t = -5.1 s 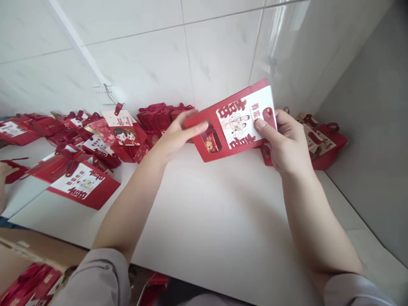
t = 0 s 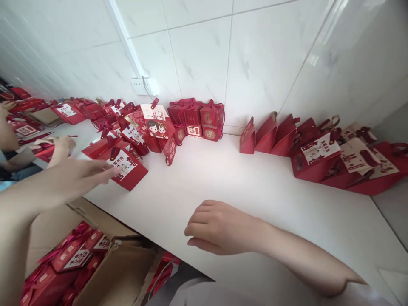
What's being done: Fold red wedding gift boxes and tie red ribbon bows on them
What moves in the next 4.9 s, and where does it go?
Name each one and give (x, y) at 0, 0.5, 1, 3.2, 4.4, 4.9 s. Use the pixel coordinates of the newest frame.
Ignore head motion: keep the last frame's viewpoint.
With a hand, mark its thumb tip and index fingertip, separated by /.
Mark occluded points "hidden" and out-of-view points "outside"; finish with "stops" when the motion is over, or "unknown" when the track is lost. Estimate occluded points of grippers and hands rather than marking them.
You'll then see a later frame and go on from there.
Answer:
red floral gift box with strap: (170, 151) (172, 148) (169, 152) (233, 184) (244, 177) (254, 170)
pair of small red boxes with white flaps: hidden hidden hidden (215, 144) (236, 124) (241, 125)
right hand: (188, 244)/(191, 237) (264, 196)/(257, 193) (277, 185)/(269, 182) (251, 180)/(257, 184) (265, 174)/(269, 179) (272, 169)/(278, 175)

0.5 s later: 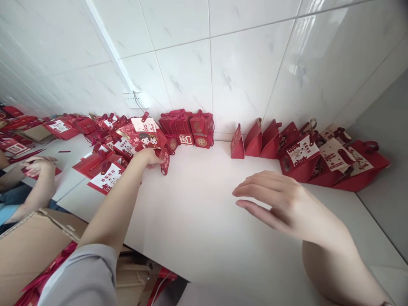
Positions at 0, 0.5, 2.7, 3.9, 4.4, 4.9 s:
red floral gift box with strap: (164, 160) (162, 164) (224, 192) (234, 184) (244, 176) (243, 177)
pair of small red boxes with white flaps: hidden hidden (202, 156) (222, 134) stops
small red box with cartoon couple and gold handle: hidden hidden (152, 171) (152, 171) (156, 172) (185, 169)
left hand: (166, 166)/(158, 165) (155, 166)/(151, 167) (201, 155)/(198, 146) (225, 149)/(216, 136) (164, 151)/(155, 154) (173, 174)/(161, 172)
right hand: (243, 204)/(237, 201) (254, 192)/(248, 189) (240, 187)/(246, 190) (253, 180)/(257, 185) (259, 175)/(266, 180) (258, 174)/(264, 180)

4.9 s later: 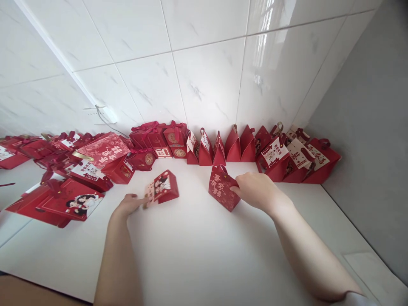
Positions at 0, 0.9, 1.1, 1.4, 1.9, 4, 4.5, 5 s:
red floral gift box with strap: (224, 189) (215, 180) (216, 180) (216, 181) (223, 181) (215, 193) (218, 190) (217, 201)
small red box with cartoon couple and gold handle: (163, 188) (183, 170) (183, 174) (186, 171) hidden (183, 166) stops
left hand: (150, 196)/(137, 195) (170, 169)/(168, 170) (174, 162)/(168, 161) (184, 157)/(178, 153) unknown
right hand: (236, 186)/(244, 190) (223, 178)/(230, 179) (223, 178)/(230, 180) (225, 178)/(231, 180) (235, 176)/(242, 180) unknown

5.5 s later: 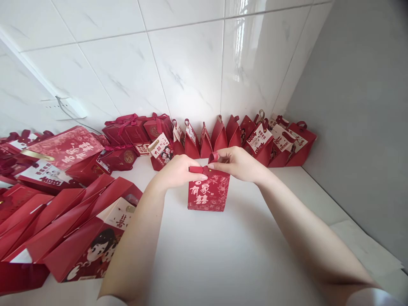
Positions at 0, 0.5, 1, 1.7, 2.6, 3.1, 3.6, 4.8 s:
red floral gift box with strap: (208, 190) (216, 182) (215, 180) (214, 180) (220, 183) (215, 188) (214, 185) (210, 175)
left hand: (206, 177)/(191, 179) (215, 169)/(213, 170) (218, 167)/(213, 171) (219, 168)/(213, 173) (217, 170)/(214, 171) (213, 171)/(208, 173) (213, 164)/(206, 172) (194, 167)/(208, 172)
right hand: (210, 166)/(217, 169) (214, 164)/(211, 169) (211, 159)/(212, 166) (209, 163)/(215, 161) (219, 142)/(219, 148) (228, 175)/(238, 179) (226, 170)/(234, 175) (229, 180)/(226, 158)

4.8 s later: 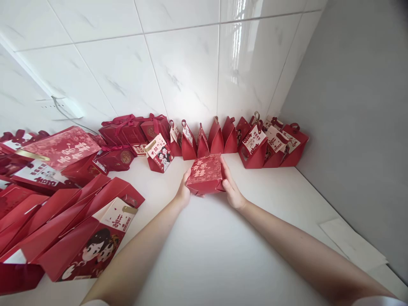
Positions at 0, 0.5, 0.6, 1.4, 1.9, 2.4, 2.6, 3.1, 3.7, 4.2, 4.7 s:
red floral gift box with strap: (206, 175) (211, 177) (210, 177) (210, 173) (214, 162) (203, 167) (201, 166) (206, 168) (207, 166) (202, 162) (211, 177)
left hand: (190, 168)/(204, 172) (208, 178)/(207, 177) (207, 176)/(205, 177) (213, 182)/(197, 163) (201, 173)/(204, 163) unknown
right hand: (224, 180)/(221, 159) (230, 169)/(222, 164) (230, 168)/(221, 166) (228, 168)/(220, 167) (217, 179)/(229, 158) (208, 190)/(214, 167) (207, 190)/(211, 168) (212, 182)/(205, 172) (213, 182)/(213, 167) (217, 176)/(218, 160) (220, 165)/(220, 150)

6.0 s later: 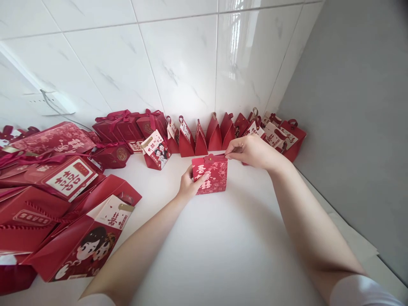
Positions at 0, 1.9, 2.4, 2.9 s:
red floral gift box with strap: (210, 174) (209, 174) (209, 173) (200, 177)

